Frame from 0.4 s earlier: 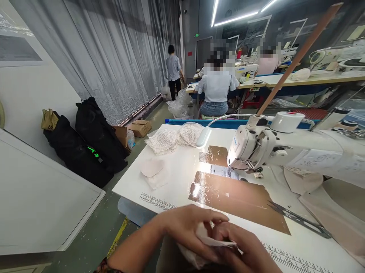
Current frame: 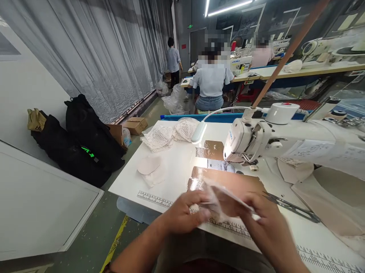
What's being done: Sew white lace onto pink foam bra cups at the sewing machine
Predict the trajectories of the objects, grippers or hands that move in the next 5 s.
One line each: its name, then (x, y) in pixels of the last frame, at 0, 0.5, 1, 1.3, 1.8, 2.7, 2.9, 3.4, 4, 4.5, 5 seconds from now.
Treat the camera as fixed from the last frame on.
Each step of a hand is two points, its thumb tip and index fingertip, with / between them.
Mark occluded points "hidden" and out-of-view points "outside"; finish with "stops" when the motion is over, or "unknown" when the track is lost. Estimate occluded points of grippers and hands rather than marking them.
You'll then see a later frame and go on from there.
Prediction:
pink foam bra cup with white lace: (222, 203) (212, 226) (209, 203) (208, 213) (212, 215) (219, 217) (219, 217) (224, 217) (187, 167) (211, 171) (211, 172)
left hand: (206, 211)/(214, 203) (214, 216)/(217, 193) (212, 189)/(210, 188) (207, 191)/(210, 186) (202, 193)/(208, 205) (218, 210)/(213, 208) (218, 210)/(215, 204) (223, 201)/(220, 204) (184, 156)/(180, 159) (231, 186)/(227, 191) (226, 176)/(227, 174)
right hand: (241, 207)/(242, 211) (221, 222)/(215, 222) (216, 216)/(217, 187) (245, 205)/(237, 193) (219, 215)/(217, 217) (220, 200)/(223, 209) (221, 199)/(225, 207) (226, 197)/(231, 207) (252, 186)/(250, 191) (237, 180)/(229, 183) (242, 183)/(228, 178)

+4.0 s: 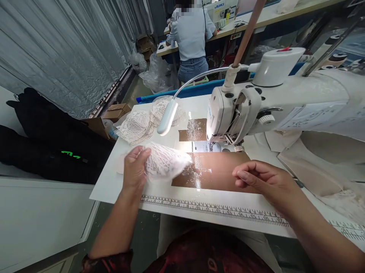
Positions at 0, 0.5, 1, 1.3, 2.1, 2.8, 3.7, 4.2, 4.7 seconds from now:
pink foam bra cup with white lace: (163, 162) (195, 156) (195, 156) (196, 152) (194, 152) (204, 184) (214, 185) (208, 182) (205, 179)
left hand: (156, 150)/(154, 154) (216, 169)/(213, 174) (210, 159)/(212, 155) (209, 154)/(211, 151) (196, 160)/(206, 158) (205, 167)/(200, 166) (208, 163)/(198, 163) (196, 154)/(192, 151) (205, 182)/(206, 175)
right hand: (236, 172)/(234, 174) (222, 162)/(214, 165) (227, 163)/(213, 158) (226, 159)/(213, 155) (225, 162)/(211, 156) (212, 165)/(208, 156) (216, 166)/(211, 147) (232, 166)/(220, 162) (234, 159)/(227, 164)

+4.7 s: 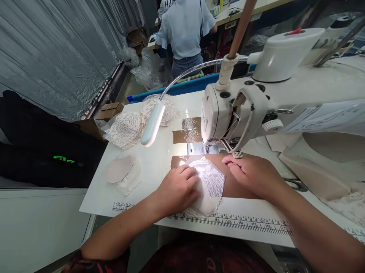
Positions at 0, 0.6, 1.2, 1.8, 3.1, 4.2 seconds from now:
pink foam bra cup with white lace: (202, 186) (202, 185) (199, 178) (191, 168) (188, 166) (188, 165)
left hand: (202, 190)/(203, 182) (206, 168)/(207, 158) (202, 166)/(207, 154) (200, 170)/(199, 174) (198, 179)/(211, 176) (200, 180)/(210, 174)
right hand: (233, 163)/(225, 167) (223, 165)/(211, 161) (224, 162)/(213, 159) (223, 166)/(214, 163) (236, 187)/(213, 178) (233, 186)/(212, 175)

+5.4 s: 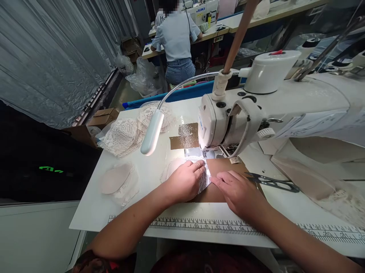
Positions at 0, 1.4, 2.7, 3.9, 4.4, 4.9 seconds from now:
pink foam bra cup with white lace: (188, 172) (183, 154) (193, 179) (192, 179) (191, 175) (191, 175)
left hand: (196, 180)/(206, 168) (196, 164)/(205, 161) (203, 169)/(203, 160) (204, 175)/(205, 162) unknown
right hand: (227, 186)/(211, 181) (219, 168)/(206, 162) (219, 167)/(206, 162) (218, 170)/(208, 167) (211, 187)/(206, 187) (216, 172)/(208, 170)

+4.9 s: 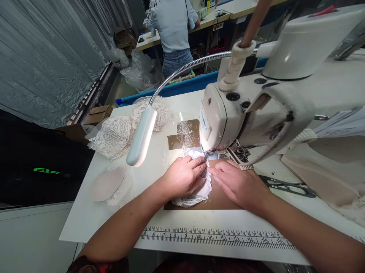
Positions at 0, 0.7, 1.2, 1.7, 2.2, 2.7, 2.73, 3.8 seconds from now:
pink foam bra cup with white lace: (192, 178) (191, 169) (189, 161) (187, 157) (187, 156) (188, 156) (187, 156) (186, 160)
left hand: (206, 179)/(207, 165) (199, 172)/(207, 164) (199, 171)/(207, 163) (200, 170)/(205, 160) (204, 178)/(208, 170) (205, 176)/(207, 165) (204, 176)/(207, 165) (199, 176)/(201, 175)
right hand: (219, 175)/(210, 172) (219, 170)/(206, 163) (219, 172)/(207, 165) (221, 170)/(205, 163) (221, 171)/(206, 165) (220, 169)/(207, 162) (220, 169)/(207, 162) (210, 175)/(207, 177)

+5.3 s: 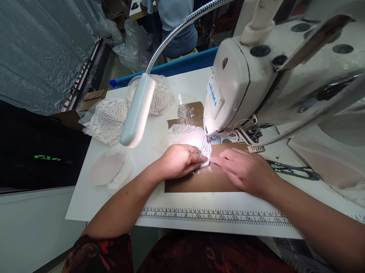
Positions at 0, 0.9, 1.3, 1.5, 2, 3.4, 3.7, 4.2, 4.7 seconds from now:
pink foam bra cup with white lace: (189, 146) (188, 143) (189, 143) (189, 142) (188, 141) (188, 137) stops
left hand: (204, 164)/(207, 162) (202, 154)/(198, 158) (204, 152)/(203, 153) (205, 156)/(208, 152) (205, 156)/(209, 150) (193, 154)/(202, 152) (200, 144)/(199, 150) (197, 162)/(200, 154) (204, 150)/(198, 155)
right hand: (225, 163)/(211, 160) (224, 164)/(211, 162) (225, 163)/(210, 160) (224, 163)/(210, 161) (225, 162)/(209, 158) (222, 150)/(213, 146) (216, 151)/(213, 143) (209, 146)/(207, 147) (211, 148)/(209, 149)

